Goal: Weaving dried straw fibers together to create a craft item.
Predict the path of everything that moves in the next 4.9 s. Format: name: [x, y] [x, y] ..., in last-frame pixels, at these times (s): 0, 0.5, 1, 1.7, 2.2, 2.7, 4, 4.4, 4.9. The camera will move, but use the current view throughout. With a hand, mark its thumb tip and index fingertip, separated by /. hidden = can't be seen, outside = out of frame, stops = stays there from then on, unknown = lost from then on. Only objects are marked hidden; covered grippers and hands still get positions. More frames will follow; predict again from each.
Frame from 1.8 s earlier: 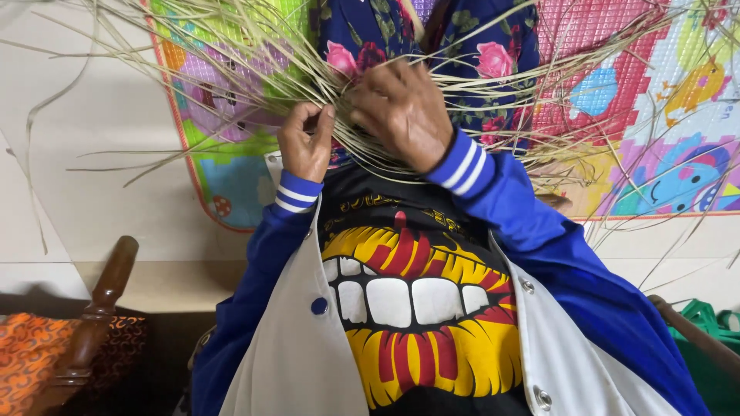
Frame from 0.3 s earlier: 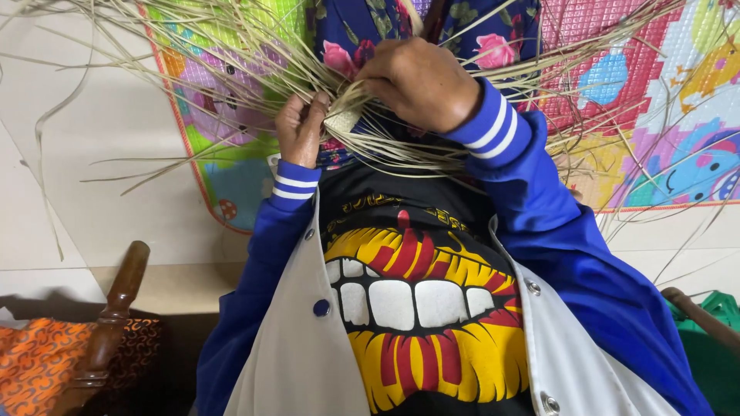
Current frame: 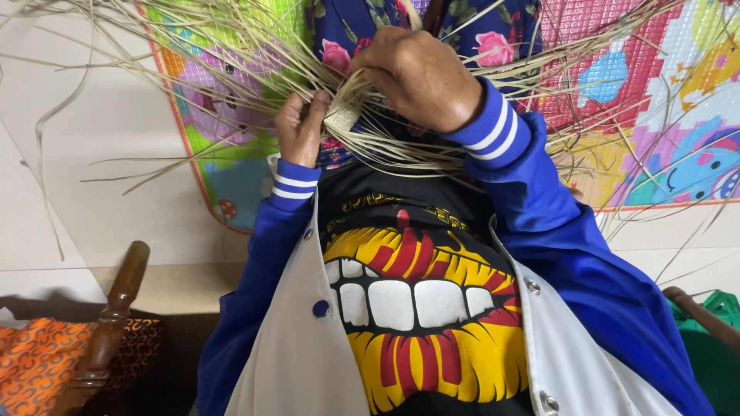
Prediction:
partly woven straw piece: [342, 113] [344, 115] [347, 106] [351, 104] [334, 100] [336, 87] [342, 95] [337, 85] [346, 85]
left hand: [322, 98]/[327, 101] [307, 93]/[323, 105] [323, 98]/[316, 124] [335, 109]/[329, 97] [330, 114]/[317, 98] [327, 90]/[315, 113] [238, 62]/[245, 30] [306, 118]/[305, 106] [324, 89]/[318, 100]
right hand: [371, 73]/[358, 69] [377, 81]/[366, 82] [405, 153]/[403, 153] [384, 152]/[410, 132] [392, 158]/[403, 144] [404, 126]/[404, 123] [420, 139]/[419, 129] [418, 131]/[414, 115] [406, 152]/[403, 92]

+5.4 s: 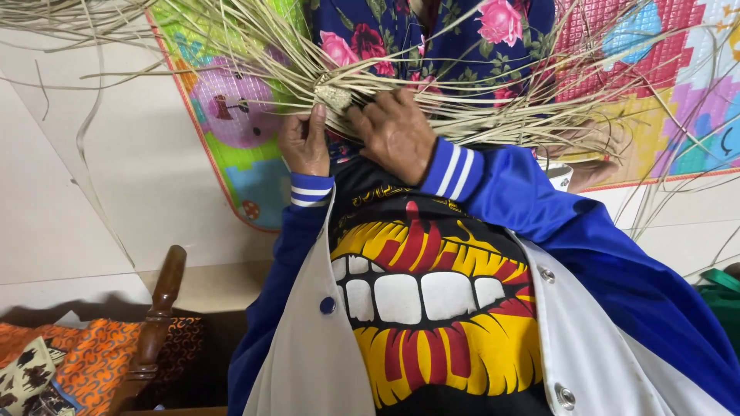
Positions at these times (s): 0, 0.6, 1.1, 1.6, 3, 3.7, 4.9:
partly woven straw piece: [334, 98] [338, 94] [325, 95] [322, 112] [384, 138] [365, 147] [324, 182]
left hand: [322, 104]/[318, 121] [349, 97]/[333, 85] [337, 103]/[320, 85] [343, 109]/[332, 101] [315, 65]/[311, 85] [224, 93]/[225, 81] outside
right hand: [367, 153]/[351, 109] [358, 152]/[346, 113] [352, 153]/[338, 103] [468, 157]/[476, 142] [409, 138]/[423, 101] [391, 141]/[396, 96] [376, 185]/[363, 124]

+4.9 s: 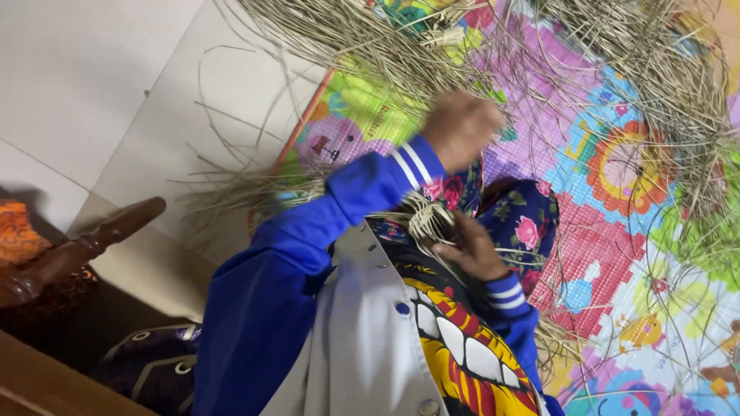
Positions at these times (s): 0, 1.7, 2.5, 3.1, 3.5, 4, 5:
partly woven straw piece: [428, 220] [454, 222] stops
single straw strip: hidden hidden [489, 195] [502, 199] [483, 202] [448, 173] [431, 149]
left hand: [489, 117]/[497, 118] [384, 99]/[386, 101] [478, 179]/[477, 177] [399, 148]/[398, 148] [485, 218]/[485, 213] [421, 134]/[417, 135] [439, 155]/[431, 156]
right hand: [419, 254]/[439, 212] [657, 275]/[670, 285] [505, 206]/[488, 220] [501, 230]/[495, 228] [480, 231]/[478, 226] [488, 232]/[485, 236] [468, 232]/[474, 213]

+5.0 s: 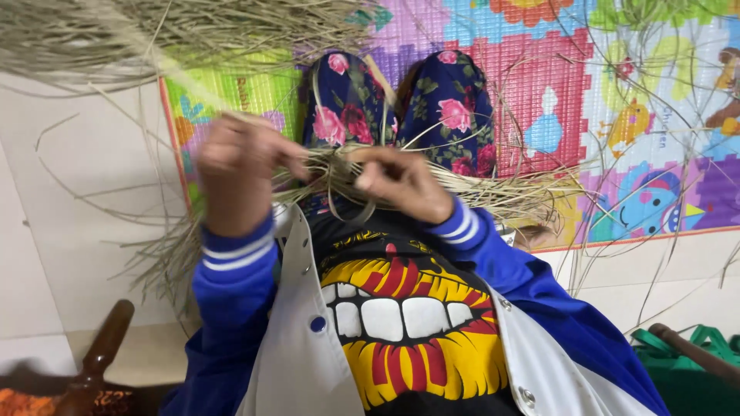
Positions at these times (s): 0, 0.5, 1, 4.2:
single straw strip: [260, 125] [352, 130] [381, 176] [407, 94]
left hand: [257, 136]/[262, 134] [340, 152]/[342, 154] [369, 179]/[378, 194] [24, 155]/[27, 129]
right hand: [370, 172]/[366, 146] [432, 155]/[455, 161] [397, 168]/[384, 159] [512, 95]/[510, 90]

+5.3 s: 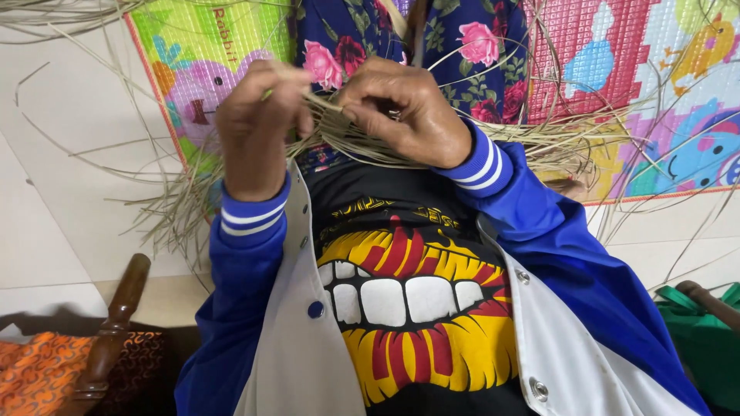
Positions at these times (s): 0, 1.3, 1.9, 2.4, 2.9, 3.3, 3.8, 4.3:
single straw strip: [324, 102] [330, 111] [329, 114] [325, 116] [324, 108] [360, 63] hidden hidden
left hand: [289, 91]/[297, 82] [316, 139]/[310, 135] [323, 133]/[316, 132] [317, 127]/[312, 127] [314, 125]/[311, 125] [316, 128]/[313, 122] [319, 129]/[314, 127] [318, 128]/[317, 119]
right hand: [348, 111]/[343, 108] [343, 100]/[346, 98] [340, 107]/[343, 106] [348, 107]/[349, 107] [334, 71]/[329, 72] [326, 107]/[324, 107] [316, 124]/[313, 117] [326, 136]/[332, 131]

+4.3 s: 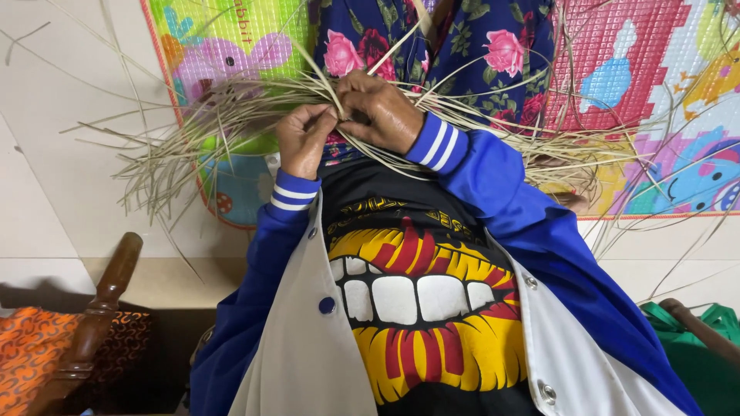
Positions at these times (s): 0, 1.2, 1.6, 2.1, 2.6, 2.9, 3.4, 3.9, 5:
partly woven straw piece: [341, 116] [351, 130] [347, 116] [353, 122] [354, 117] [354, 116] [357, 124] [347, 108] [361, 113]
left hand: [331, 118]/[331, 109] [340, 124]/[336, 105] [338, 120]/[336, 115] [347, 120]/[345, 119] [349, 118]/[343, 127] [349, 117]/[344, 123] [352, 127]/[347, 107] [351, 116]/[351, 111] [355, 116]/[350, 123]
right hand: [342, 127]/[349, 122] [333, 120]/[344, 125] [342, 109]/[334, 100] [358, 129]/[361, 121] [361, 136]/[372, 130] [360, 136]/[371, 130] [347, 120]/[345, 118] [351, 119]/[352, 101] [368, 129]/[381, 126]

